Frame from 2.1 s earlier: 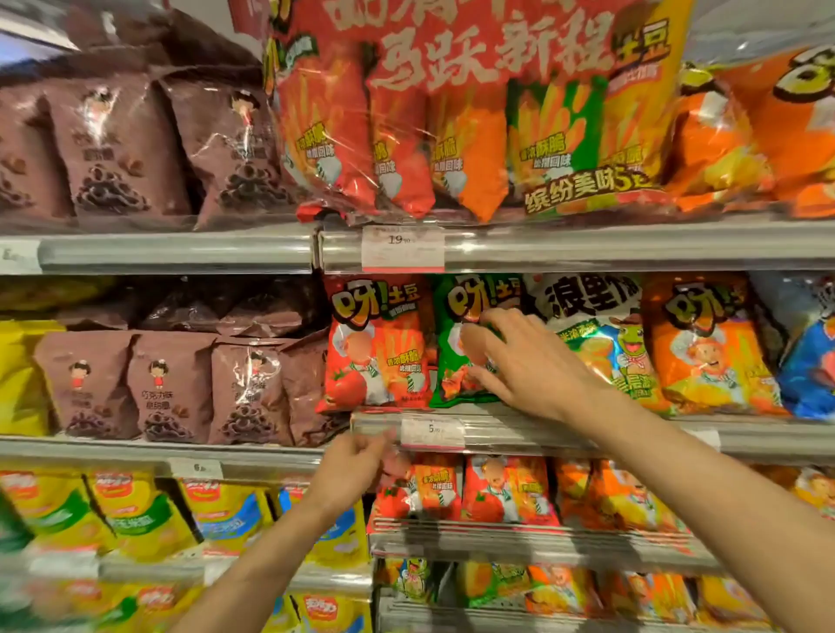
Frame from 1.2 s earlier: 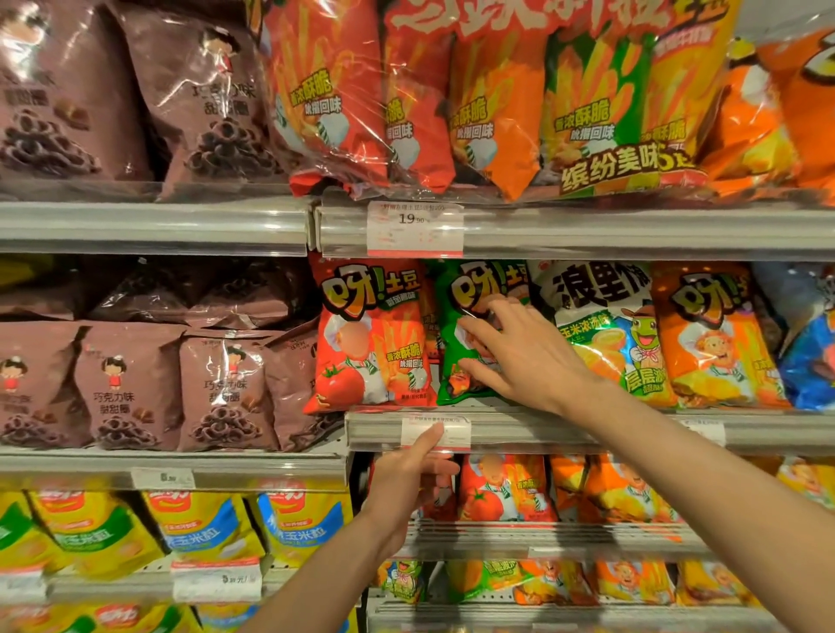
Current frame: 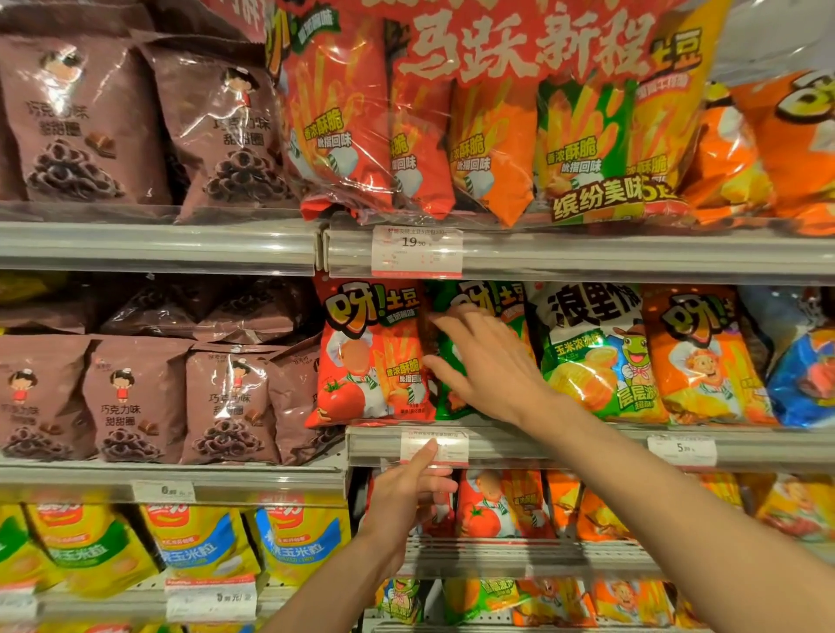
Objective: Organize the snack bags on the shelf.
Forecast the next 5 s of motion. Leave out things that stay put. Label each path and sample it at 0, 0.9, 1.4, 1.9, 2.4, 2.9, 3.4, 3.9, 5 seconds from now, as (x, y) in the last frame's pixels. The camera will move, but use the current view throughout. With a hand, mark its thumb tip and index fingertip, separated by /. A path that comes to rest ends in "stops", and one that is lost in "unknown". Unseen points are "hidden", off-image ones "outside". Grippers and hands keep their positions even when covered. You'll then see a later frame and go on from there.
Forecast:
green and white frog chip bag: (598, 350) (598, 350) (598, 350) (598, 350) (598, 350) (598, 350) (598, 350) (598, 350) (580, 353)
left hand: (437, 442)/(454, 476) (437, 444)/(455, 482) (436, 445)/(456, 480) (441, 443)/(457, 490) (437, 458)/(447, 482) (515, 526)/(496, 504) (652, 501)/(660, 505) (675, 448)/(675, 474) (670, 445)/(669, 473)
right hand: (427, 358)/(438, 317) (463, 354)/(511, 333) (487, 324)/(499, 330) (497, 329)/(497, 348) (485, 405)/(512, 364) (606, 571)/(613, 509) (826, 508)/(817, 485) (755, 436)/(753, 411) (612, 353)/(627, 331)

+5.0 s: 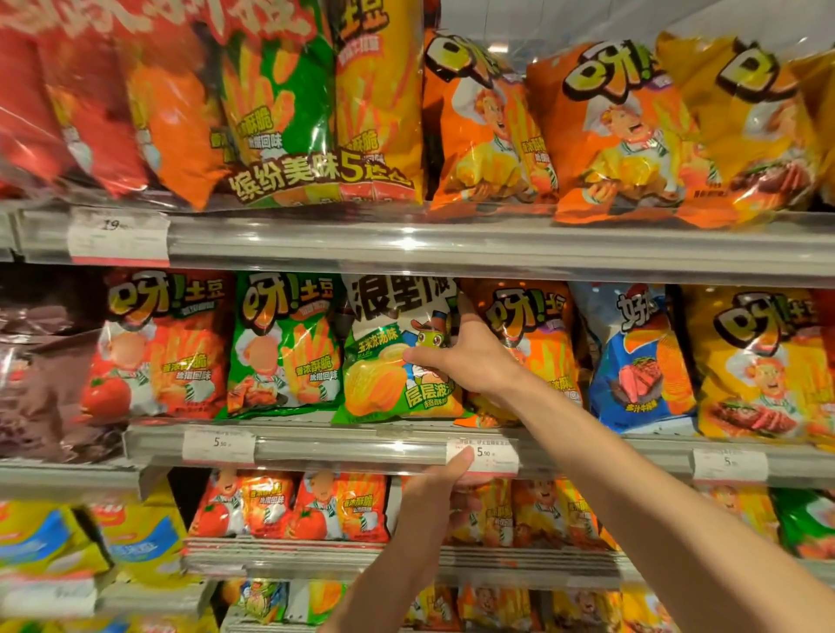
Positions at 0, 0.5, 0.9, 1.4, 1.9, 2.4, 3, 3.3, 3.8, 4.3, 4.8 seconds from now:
orange potato stick bag: (528, 342) (528, 342) (518, 353) stops
yellow potato stick bag: (759, 363) (759, 363) (759, 363) (759, 363) (759, 363) (759, 363) (759, 363) (759, 363) (759, 363) (758, 361) (798, 356)
left hand: (471, 449)/(474, 478) (472, 451)/(479, 479) (483, 451)/(487, 486) (484, 448)/(485, 490) (481, 450)/(479, 481) (479, 443)/(473, 475) (570, 542)/(581, 537) (693, 540)/(682, 538) (713, 465)/(717, 485) (727, 461)/(724, 483) (730, 459)/(719, 486)
right hand: (406, 350)/(447, 327) (424, 330)/(454, 312) (526, 382)/(574, 333) (511, 377)/(565, 319) (511, 375)/(553, 328) (520, 446)/(557, 390) (702, 548)/(692, 497) (825, 560)/(798, 514) (832, 438)/outside (753, 390)/(797, 340) (685, 360)/(691, 316)

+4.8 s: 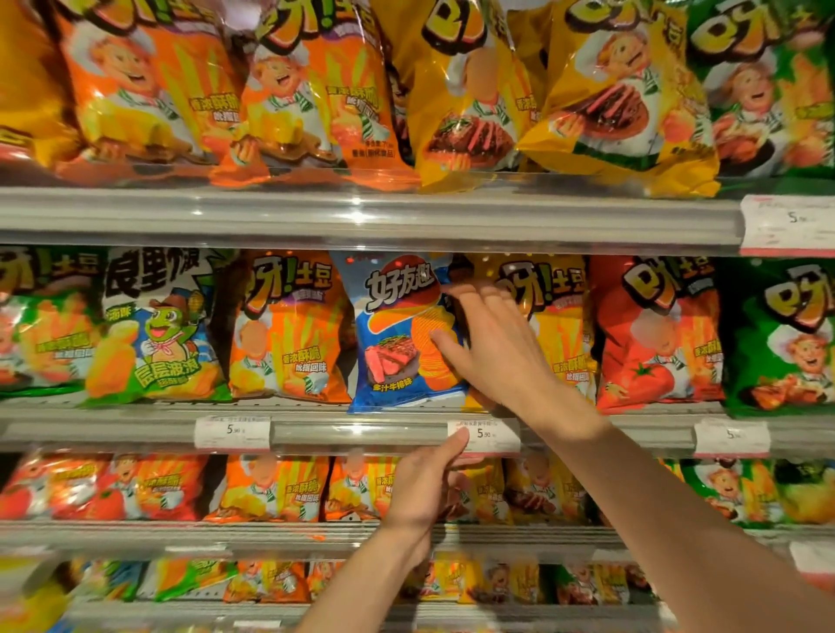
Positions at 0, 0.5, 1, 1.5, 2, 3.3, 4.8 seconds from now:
yellow potato stick bag: (541, 326) (541, 326) (541, 326) (526, 333) stops
left hand: (473, 431)/(471, 457) (475, 434)/(460, 462) (471, 433)/(477, 456) (490, 436)/(497, 465) (486, 432)/(497, 457) (510, 486)/(509, 481) (730, 434)/(736, 447)
right hand: (431, 332)/(452, 287) (404, 326)/(451, 264) (413, 322)/(456, 270) (548, 345)/(583, 296) (539, 339)/(576, 302) (571, 506)/(592, 454) (807, 397)/(793, 368)

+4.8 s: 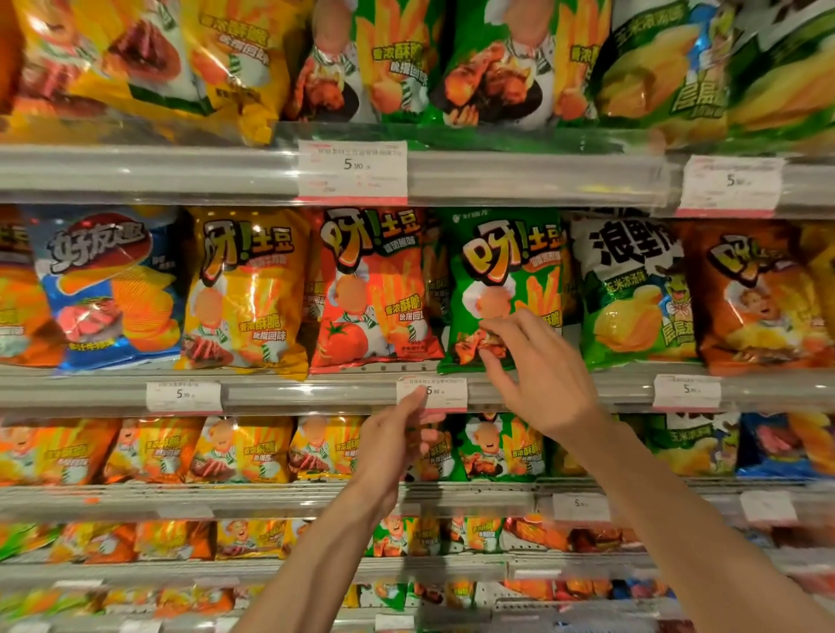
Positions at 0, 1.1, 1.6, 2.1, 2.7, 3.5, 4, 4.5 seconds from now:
left hand: (423, 390)/(440, 402) (421, 390)/(442, 409) (423, 394)/(441, 403) (443, 392)/(455, 408) (442, 393)/(459, 420) (436, 431)/(439, 431) (444, 521)/(435, 474) (660, 483)/(619, 458)
right hand: (488, 352)/(487, 325) (375, 316)/(414, 223) (466, 285)/(477, 240) (515, 310)/(563, 240) (502, 306)/(549, 239) (496, 425)/(535, 375) (538, 543)/(552, 501) (769, 499)/(746, 462)

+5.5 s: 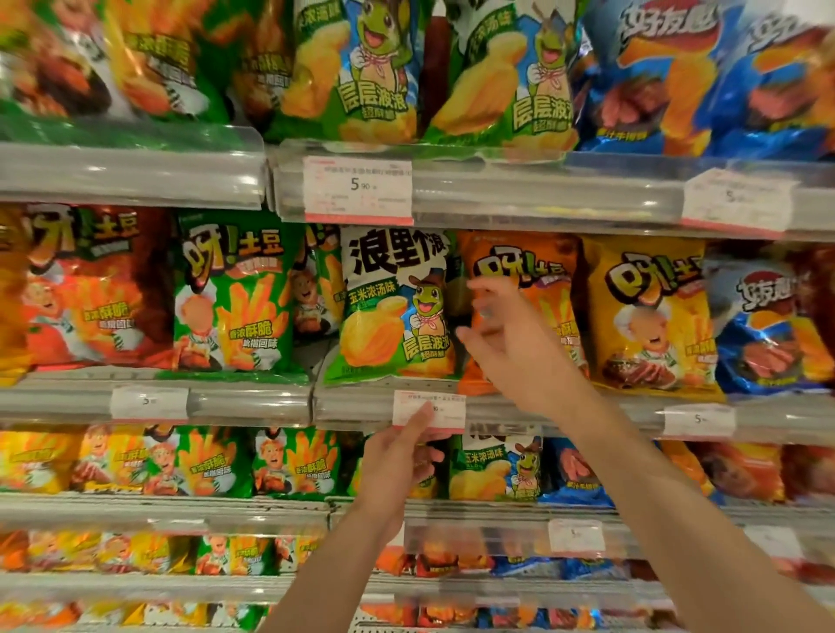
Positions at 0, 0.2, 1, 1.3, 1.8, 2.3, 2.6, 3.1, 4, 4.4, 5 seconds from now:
orange potato stick bag: (524, 303) (524, 303) (524, 303) (524, 303) (519, 316) (510, 314) (522, 316) (512, 311) stops
left hand: (430, 409)/(442, 425) (430, 408)/(445, 429) (430, 406)/(448, 425) (429, 409)/(445, 424) (443, 407)/(450, 413) (443, 408)/(451, 418) (444, 407)/(453, 413) (444, 405)/(449, 411) (434, 420)/(453, 429) (514, 518)/(499, 471) (697, 478)/(685, 468)
right hand: (458, 328)/(468, 280) (397, 323)/(418, 249) (384, 323)/(417, 246) (455, 307)/(477, 243) (531, 311)/(557, 266) (514, 309)/(564, 249) (524, 320)/(554, 250) (515, 315)/(558, 259) (515, 441)/(559, 376) (611, 562)/(627, 510) outside

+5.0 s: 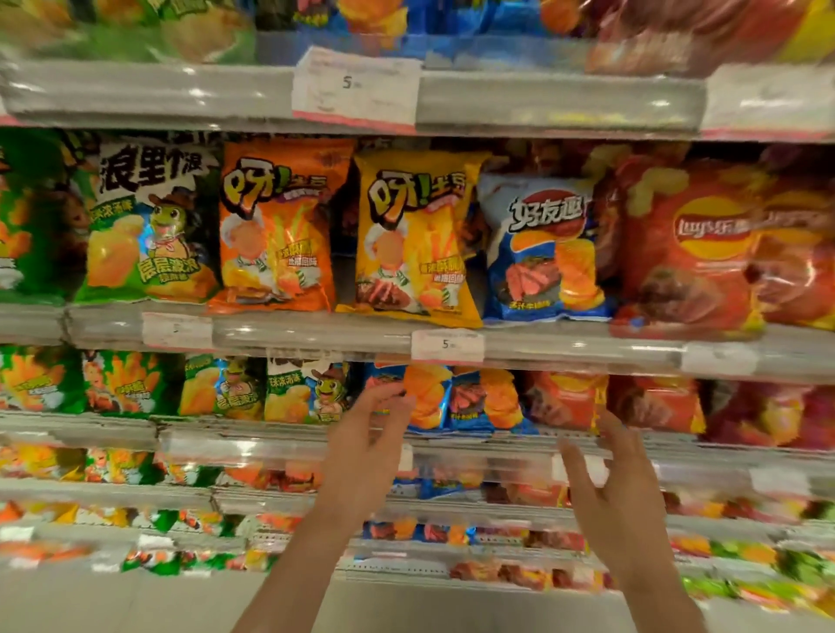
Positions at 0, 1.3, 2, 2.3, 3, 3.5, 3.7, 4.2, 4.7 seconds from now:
left hand: (407, 397)/(412, 389) (439, 345)/(453, 362) (439, 342)/(453, 358) (458, 348)/(463, 350) (458, 345)/(467, 347) (459, 345)/(467, 351) (462, 342)/(470, 349) (448, 353)/(462, 373) (342, 399)/(341, 352)
right hand: (564, 442)/(595, 408) (423, 260)/(442, 187) (424, 253)/(460, 179) (559, 264)/(583, 224) (543, 283)/(605, 222) (543, 284)/(589, 242) (545, 284)/(591, 246) (526, 370)/(575, 326) (460, 429)/(505, 387)

